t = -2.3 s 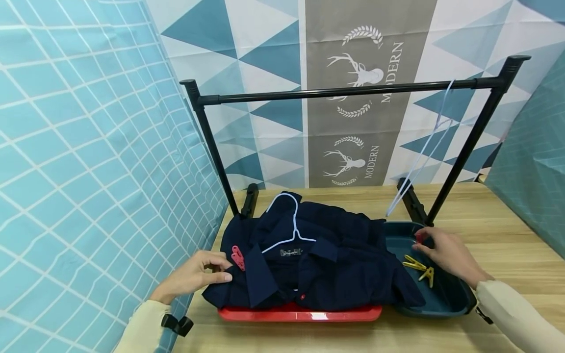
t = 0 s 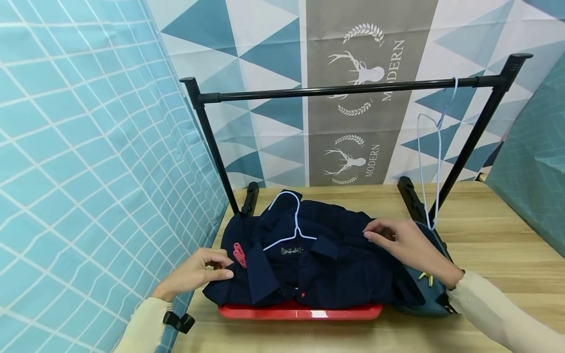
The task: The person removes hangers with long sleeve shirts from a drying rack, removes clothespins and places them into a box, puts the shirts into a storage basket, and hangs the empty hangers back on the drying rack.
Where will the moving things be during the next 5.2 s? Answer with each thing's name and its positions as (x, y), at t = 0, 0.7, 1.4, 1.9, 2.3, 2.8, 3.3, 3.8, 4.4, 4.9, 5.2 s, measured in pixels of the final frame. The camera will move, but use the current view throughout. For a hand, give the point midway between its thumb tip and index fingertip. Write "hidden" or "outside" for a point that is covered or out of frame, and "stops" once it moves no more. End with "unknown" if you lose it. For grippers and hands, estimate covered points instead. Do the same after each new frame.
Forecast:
red clothespin: (239, 255) (239, 255) (239, 255) (240, 254) (239, 254) (242, 255) (244, 248) (285, 240) (313, 235) (339, 236) (355, 237)
right hand: (362, 237) (313, 239) (261, 249) (233, 262) (227, 259) (231, 267) (233, 253) (273, 240) (306, 233) (332, 233) (349, 236)

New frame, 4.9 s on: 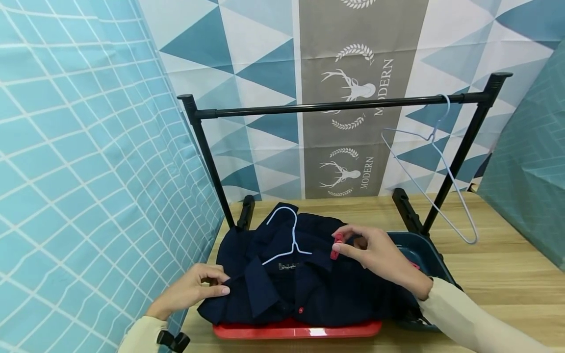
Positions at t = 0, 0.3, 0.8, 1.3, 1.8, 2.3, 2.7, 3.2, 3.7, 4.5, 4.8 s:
light blue wire hanger: (294, 247) (294, 247) (294, 247) (294, 247) (294, 247) (294, 247) (294, 247) (294, 247) (294, 247) (305, 257) (297, 250)
red clothespin: (336, 247) (353, 248) (382, 255) (403, 267) (414, 280) (423, 286) (426, 287) (431, 292) (428, 307) stops
left hand: (221, 292) (221, 292) (222, 290) (221, 290) (221, 290) (222, 290) (221, 290) (222, 290) (222, 290) (222, 288) (229, 284)
right hand: (330, 245) (347, 247) (376, 252) (395, 265) (405, 277) (414, 287) (419, 293) (423, 296) (400, 276) (375, 299) (371, 284)

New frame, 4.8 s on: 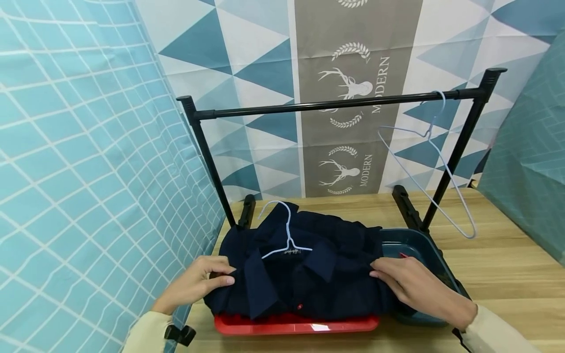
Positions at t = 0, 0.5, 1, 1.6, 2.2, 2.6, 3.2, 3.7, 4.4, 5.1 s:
navy long sleeve shirt: (307, 269) (307, 262) (307, 261) (307, 260) (303, 256) (302, 255) (305, 260) (304, 260) (304, 263) (309, 262)
light blue wire hanger: (290, 244) (277, 235) (273, 238) (268, 240) (272, 238) (276, 234) (280, 239) (283, 242) (284, 245) (294, 236)
left hand: (230, 281) (245, 262) (245, 252) (231, 255) (231, 251) (235, 248) (238, 253) (242, 254) (244, 259) (241, 267)
right hand: (369, 280) (356, 269) (352, 266) (376, 248) (366, 269) (355, 280) (353, 252) (339, 257) (346, 259) (372, 248)

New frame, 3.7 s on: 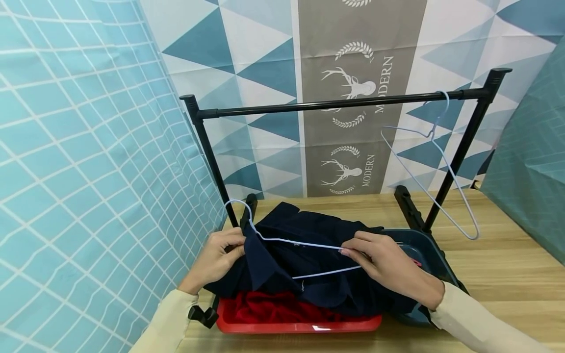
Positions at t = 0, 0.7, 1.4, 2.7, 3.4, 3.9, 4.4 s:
light blue wire hanger: (284, 241) (285, 245) (295, 236) (338, 213) (349, 200) (362, 188) (370, 174)
left hand: (244, 253) (246, 258) (243, 266) (241, 280) (235, 278) (220, 288) (219, 288)
right hand: (340, 256) (348, 259) (374, 248) (433, 234) (441, 230) (452, 228) (461, 220)

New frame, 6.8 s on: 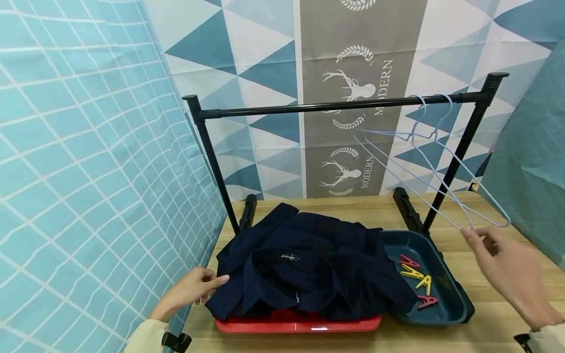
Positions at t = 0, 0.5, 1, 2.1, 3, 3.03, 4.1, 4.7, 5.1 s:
navy long sleeve shirt: (312, 266) (312, 266) (306, 263) (303, 266) stops
left hand: (214, 286) (222, 280) (218, 265) (238, 261) (232, 235) (233, 233) (251, 290) (246, 231) (257, 235)
right hand: (466, 237) (402, 285) (386, 269) (358, 252) (356, 224) (354, 221) (327, 297) (338, 230) (328, 228)

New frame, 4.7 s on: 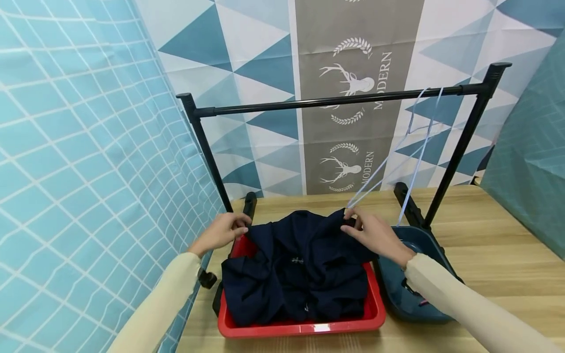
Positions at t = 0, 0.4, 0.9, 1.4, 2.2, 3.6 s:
left hand: (245, 230) (256, 234) (254, 217) (261, 299) (276, 227) (258, 285)
right hand: (338, 227) (327, 226) (326, 213) (322, 321) (339, 240) (337, 287)

